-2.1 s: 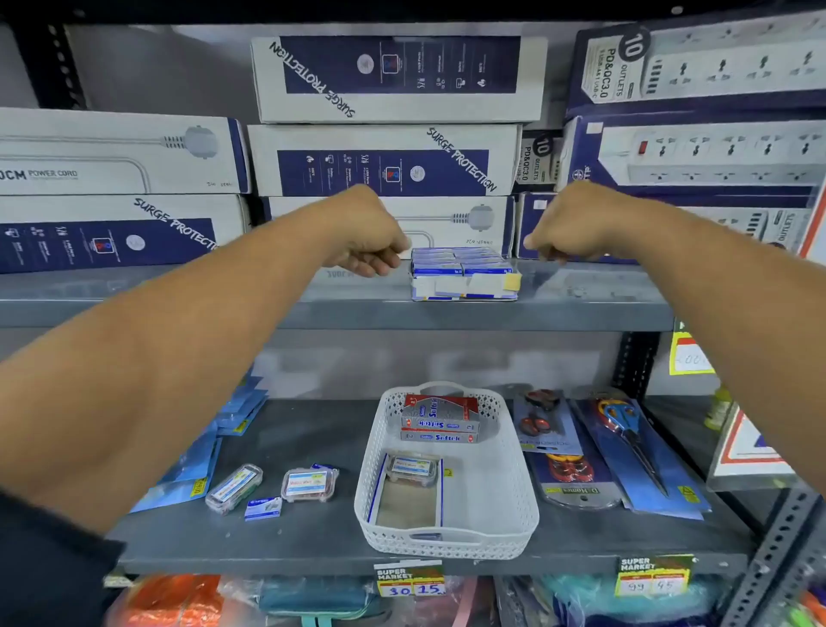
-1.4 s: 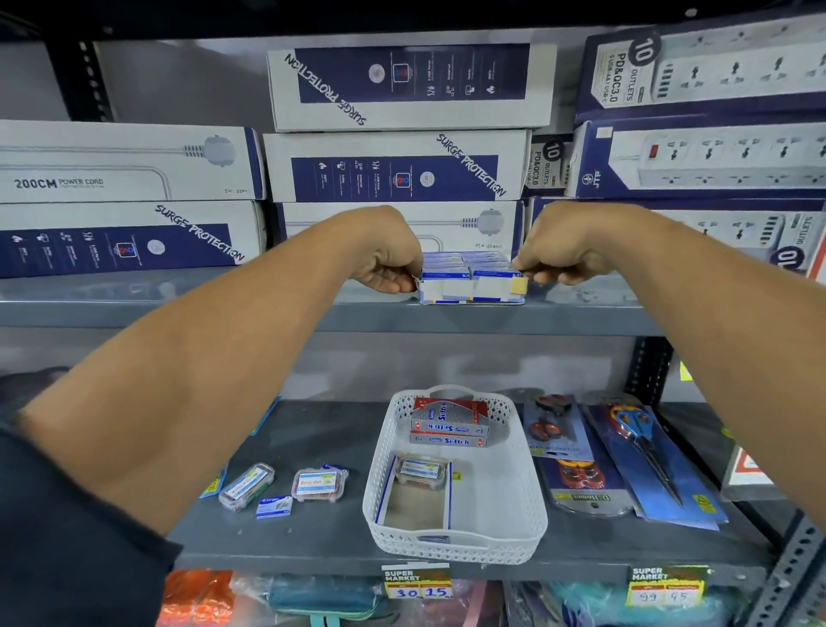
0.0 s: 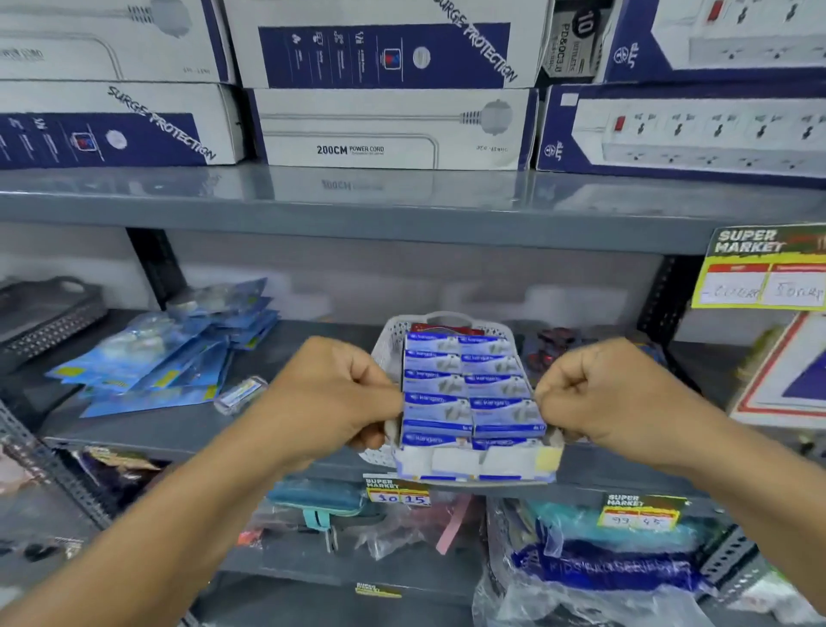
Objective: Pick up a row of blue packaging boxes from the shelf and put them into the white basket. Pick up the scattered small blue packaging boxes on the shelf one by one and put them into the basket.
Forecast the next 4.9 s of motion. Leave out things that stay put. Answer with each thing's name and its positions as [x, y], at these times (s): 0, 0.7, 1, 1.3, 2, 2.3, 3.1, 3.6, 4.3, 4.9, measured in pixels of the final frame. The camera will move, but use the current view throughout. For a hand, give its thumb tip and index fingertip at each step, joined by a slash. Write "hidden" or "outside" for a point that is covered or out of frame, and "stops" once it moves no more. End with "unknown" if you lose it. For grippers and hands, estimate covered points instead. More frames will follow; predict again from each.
tray of blue packaging boxes: [472, 405] [475, 407] [472, 417] [470, 418] [440, 400] stops
small blue box: [325, 385] [325, 385] [325, 385] [325, 385] [325, 385] [325, 385] [321, 383] [326, 375] [460, 444] [452, 446]
left hand: [393, 416]/[399, 427] [439, 415]/[435, 421] [433, 425]/[432, 421] [430, 419]/[431, 419] [262, 385]/[267, 380] [248, 416]/[256, 402] [252, 478]/[245, 443] [256, 477]/[244, 441] [268, 472]/[242, 444] [268, 471]/[243, 446]
right hand: [542, 411]/[550, 427] [514, 415]/[522, 426] [506, 431]/[518, 427] [524, 431]/[526, 412] [380, 373]/[378, 367] [335, 372]/[325, 365] [326, 389]/[311, 387] [332, 382]/[326, 364] [468, 453]/[450, 434] [459, 448]/[450, 435]

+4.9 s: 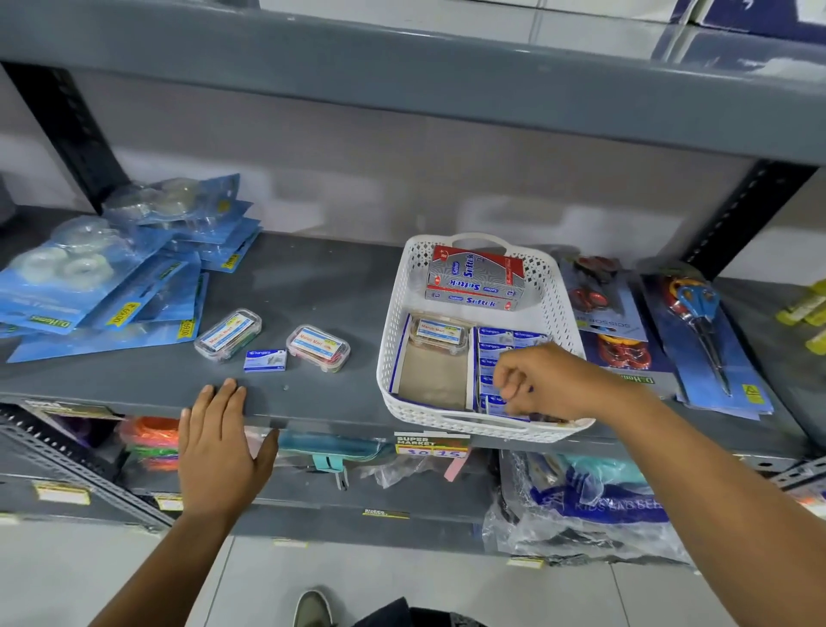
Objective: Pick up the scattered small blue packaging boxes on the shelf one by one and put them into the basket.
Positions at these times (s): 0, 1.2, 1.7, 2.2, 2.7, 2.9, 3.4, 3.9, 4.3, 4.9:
small blue box: [265, 359] [265, 360] [302, 336] [566, 400] [547, 409] [538, 412] [533, 411] [533, 412] hidden hidden
left hand: [278, 429]/[239, 397] [264, 470]/[246, 401] [265, 463]/[244, 401] [274, 444]/[241, 400] [273, 450]/[239, 401] [275, 450]/[241, 403] [278, 441]/[241, 404] [277, 441]/[240, 403] [278, 450]/[243, 403] [271, 452]/[245, 401]
right hand: [511, 407]/[503, 393] [274, 368]/[264, 346] [316, 343]/[302, 313] [583, 403]/[561, 390] [562, 405]/[549, 395] [553, 414]/[544, 398] [546, 409]/[535, 403] [536, 396]/[523, 361] [496, 388]/[498, 345] [313, 359]/[332, 339]

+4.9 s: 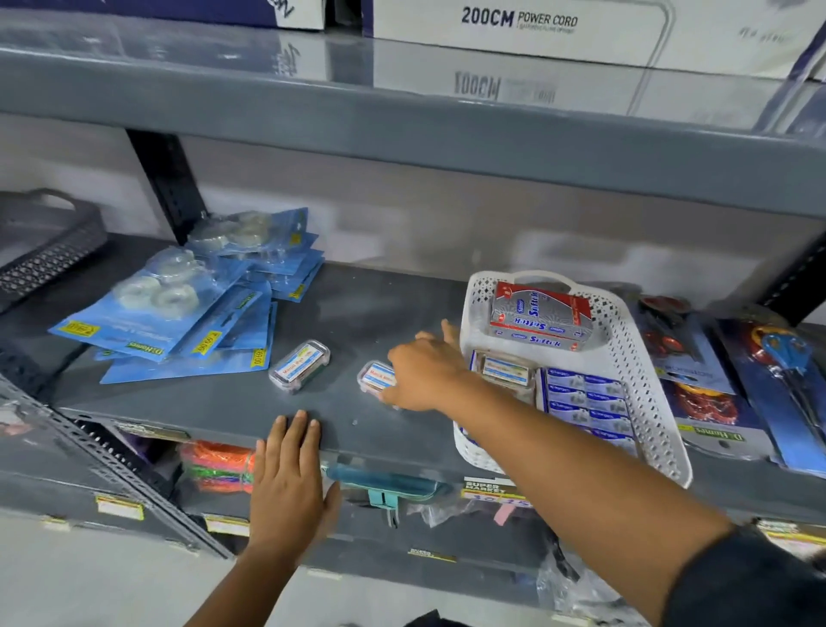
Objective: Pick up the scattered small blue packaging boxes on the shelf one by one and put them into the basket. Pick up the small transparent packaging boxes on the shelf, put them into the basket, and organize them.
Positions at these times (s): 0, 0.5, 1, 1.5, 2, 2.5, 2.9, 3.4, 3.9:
clear plastic case with reddish contents: [382, 380] [496, 337] [501, 400] stops
clear plastic case with multicolored contents: [299, 366] [299, 366] [299, 366] [299, 366] [299, 366] [307, 367] [433, 333] [515, 422] [501, 426]
left hand: [336, 487]/[311, 433] [337, 503]/[312, 431] [338, 503]/[312, 433] [339, 508]/[313, 433] [336, 516]/[313, 429] [330, 528]/[309, 435] [333, 527]/[314, 431] [337, 523]/[313, 434] [339, 518]/[313, 434]
right hand: [384, 395]/[400, 375] [489, 355]/[493, 327] [501, 421]/[500, 388] [494, 417]/[497, 388] [349, 356]/[326, 344] [329, 371]/[315, 357] [452, 344]/[447, 316] [534, 436]/[524, 400] [519, 450]/[513, 423]

